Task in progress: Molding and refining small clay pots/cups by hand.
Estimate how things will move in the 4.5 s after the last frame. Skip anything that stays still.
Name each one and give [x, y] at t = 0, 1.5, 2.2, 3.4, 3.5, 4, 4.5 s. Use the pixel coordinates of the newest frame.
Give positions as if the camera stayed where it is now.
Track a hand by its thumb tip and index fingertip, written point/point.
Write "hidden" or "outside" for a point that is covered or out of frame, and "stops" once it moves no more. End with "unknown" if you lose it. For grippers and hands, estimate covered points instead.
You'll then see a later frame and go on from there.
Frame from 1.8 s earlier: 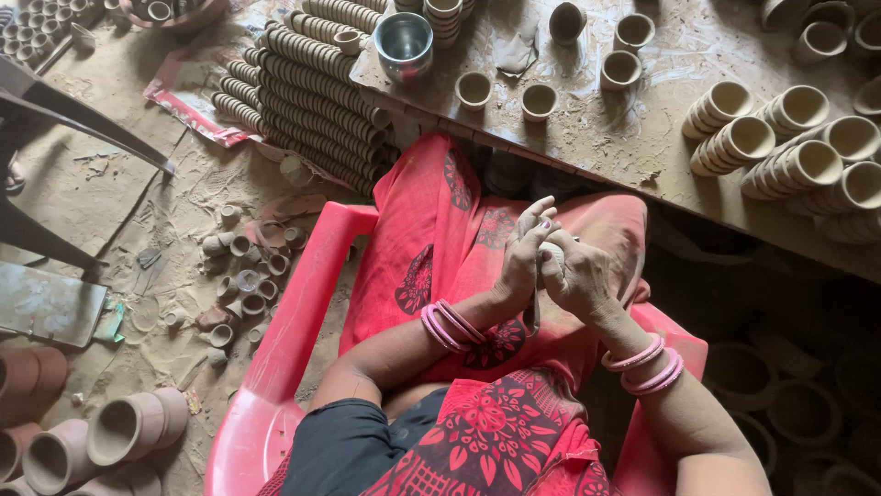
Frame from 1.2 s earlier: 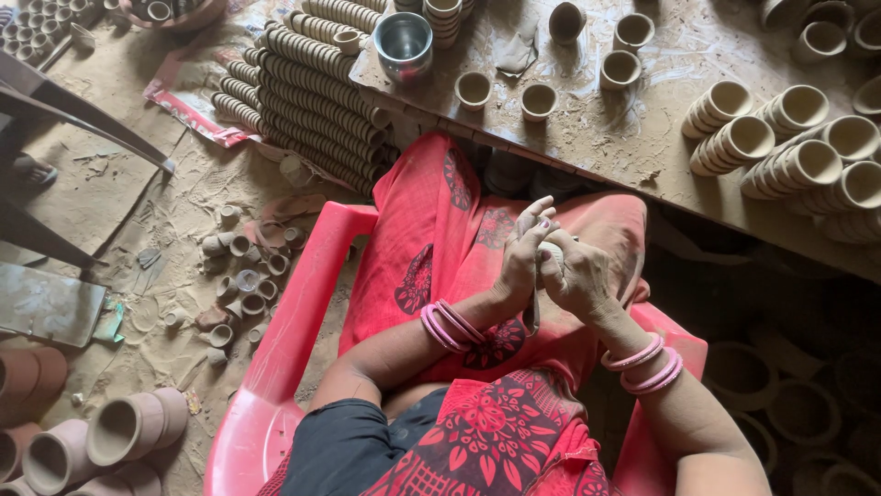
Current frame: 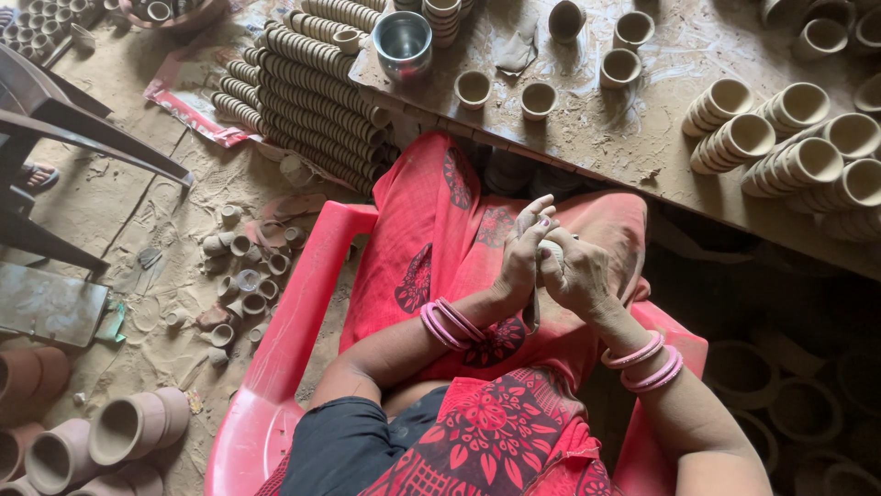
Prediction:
grey sandpaper sheet: [537, 281] [535, 286] hidden [517, 239] [508, 246] [521, 269] [532, 286]
left hand: [543, 222]/[548, 198] [540, 222]/[548, 200] [590, 264]/[588, 209] [602, 271]/[606, 220] [610, 296]/[626, 242] [550, 229]/[553, 193] [534, 212]/[551, 205]
right hand: [542, 248]/[542, 237] [540, 249]/[541, 240] [562, 232]/[553, 232] [568, 241]/[564, 257] [565, 243]/[562, 257] [553, 240]/[546, 249] [535, 254]/[540, 235]

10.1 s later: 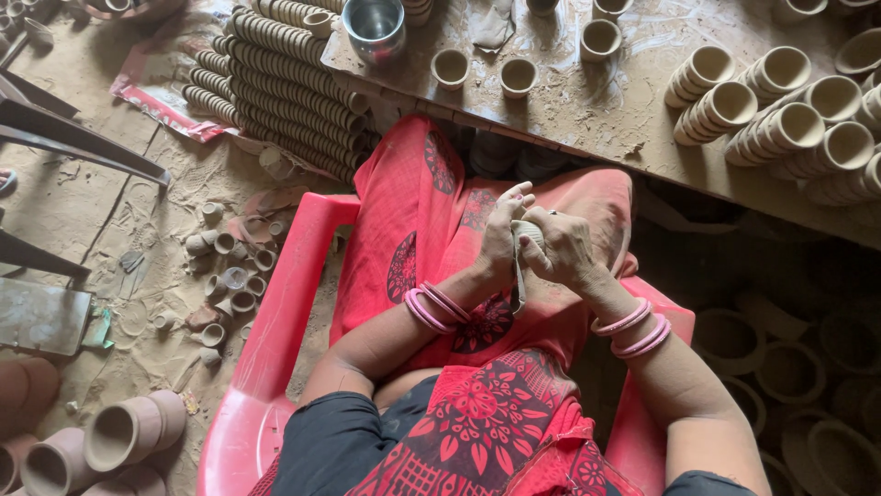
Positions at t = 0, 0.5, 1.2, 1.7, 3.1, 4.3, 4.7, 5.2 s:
small clay cup: [529, 236] [530, 236] [528, 235] [528, 234] [529, 236] [521, 247] [518, 250] [515, 254]
grey sandpaper sheet: [518, 269] [519, 269] [518, 268] [517, 267] [518, 270] [508, 277] [504, 280] [498, 283]
left hand: [514, 199]/[527, 184] [515, 198]/[528, 184] [513, 197]/[527, 183] [513, 196]/[527, 183] [517, 198]/[526, 181] [514, 203]/[531, 188] [562, 241]/[566, 196] [537, 214]/[556, 193]
right hand: [519, 237]/[522, 223] [519, 236]/[523, 220] [519, 235]/[522, 221] [518, 235]/[521, 222] [518, 235]/[517, 219] [522, 235]/[525, 240] [513, 247]/[522, 241] [521, 232]/[517, 229]

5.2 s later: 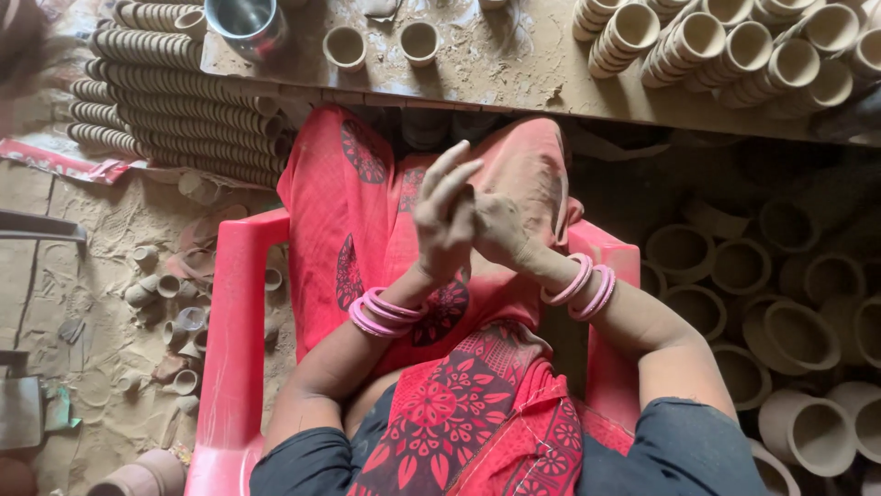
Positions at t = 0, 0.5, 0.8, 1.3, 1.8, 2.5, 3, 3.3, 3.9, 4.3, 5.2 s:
small clay cup: [455, 233] [452, 238] [448, 245] [440, 256] [495, 164] [497, 184] [500, 178] [497, 173] [493, 156] [487, 161] [501, 166]
grey sandpaper sheet: [447, 264] [444, 268] [423, 236] [419, 275] [441, 210] [431, 182] [425, 181] [430, 197] [429, 196] [464, 185] [486, 198]
left hand: [463, 190]/[475, 164] [441, 182]/[459, 165] [505, 231]/[522, 202] [445, 187]/[469, 179] [417, 169]/[426, 154] [500, 207]/[492, 167] [500, 203]/[500, 177] [506, 209]/[500, 192] [495, 197]/[497, 173] [487, 183]/[493, 166] [494, 201]/[506, 178]
right hand: [454, 210]/[451, 206] [449, 234]/[457, 223] [451, 219]/[447, 215] [433, 256]/[448, 240] [519, 139]/[498, 160] [500, 161]/[480, 163] [513, 151]/[488, 154] [514, 158]/[503, 148] [509, 144]/[504, 135] [492, 143]/[478, 146] [517, 145]/[505, 151]

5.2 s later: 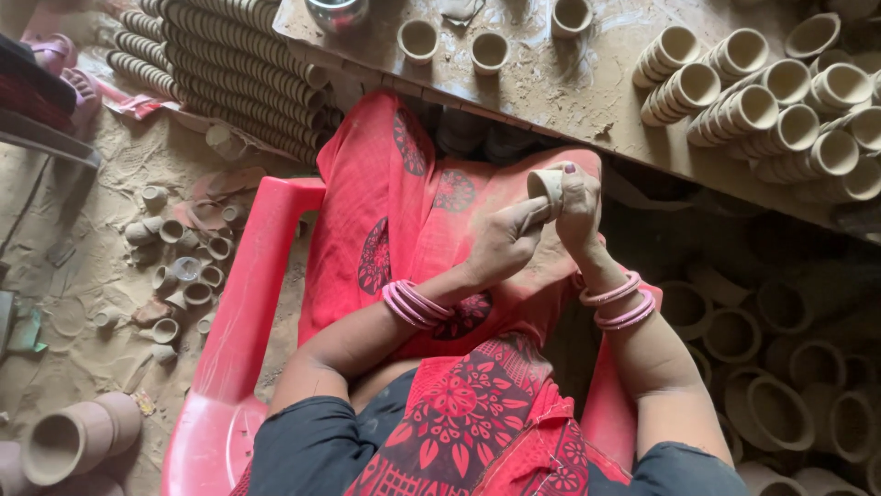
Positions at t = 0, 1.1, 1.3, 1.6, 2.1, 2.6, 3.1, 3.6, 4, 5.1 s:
small clay cup: [548, 192] [549, 187] [546, 189] [547, 192] [547, 186] [559, 191] [551, 187] [553, 195] [601, 189] [563, 187]
grey sandpaper sheet: [534, 218] [475, 199] [475, 212] [476, 205] [478, 195] [480, 186] [485, 209] [484, 159] [484, 173] [485, 207]
left hand: [541, 223]/[559, 203] [540, 223]/[556, 200] [539, 225]/[552, 209] [541, 225]/[561, 209] [551, 222]/[561, 214] [542, 221]/[559, 206] [545, 217]/[557, 202] [522, 219]/[546, 205] [584, 232]/[603, 217] [549, 224]/[565, 209]
right hand: [570, 175]/[553, 178] [570, 162]/[545, 170] [568, 163]/[546, 177] [572, 166]/[545, 177] [569, 157]/[546, 172] [582, 163]/[556, 166] [578, 165]/[550, 174] [563, 162]/[539, 177] [567, 168]/[540, 181] [586, 162]/[557, 174]

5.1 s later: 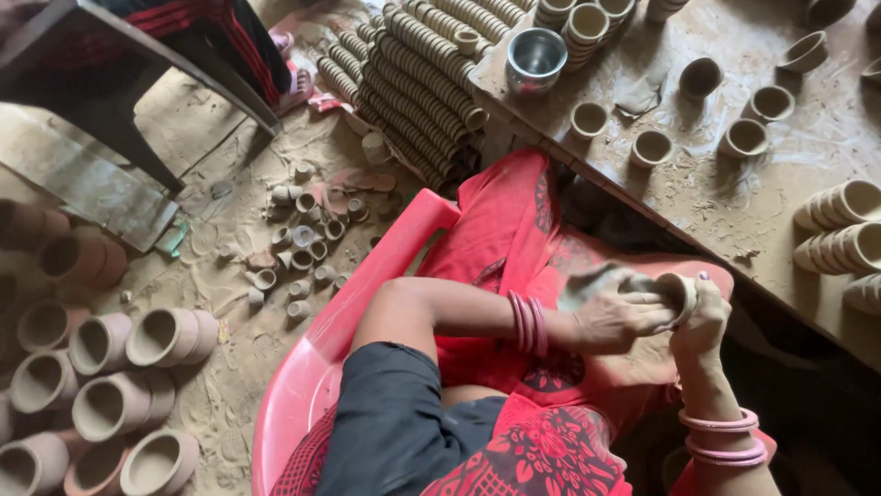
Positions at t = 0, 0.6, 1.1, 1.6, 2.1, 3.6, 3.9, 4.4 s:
small clay cup: [676, 298] [696, 301] [694, 307] [677, 296] [676, 316] [686, 303] outside [703, 289]
grey sandpaper sheet: [592, 285] [608, 277] [622, 270] [603, 296] [629, 251] [675, 306] [633, 227] [653, 260]
left hand: [651, 326]/[675, 318] [685, 335]/[710, 319] [660, 322]/[688, 320] [661, 324]/[687, 319] [638, 314]/[672, 322] [662, 334]/[708, 324] [630, 224]/[649, 216] [607, 240]/[625, 230]
right hand: [710, 283]/[674, 283] [714, 291]/[687, 286] [726, 289]/[688, 283] [728, 303]/[695, 295] [700, 290]/[672, 291] [717, 295]/[690, 305] [824, 297]/[827, 292] [663, 290]/[681, 265]

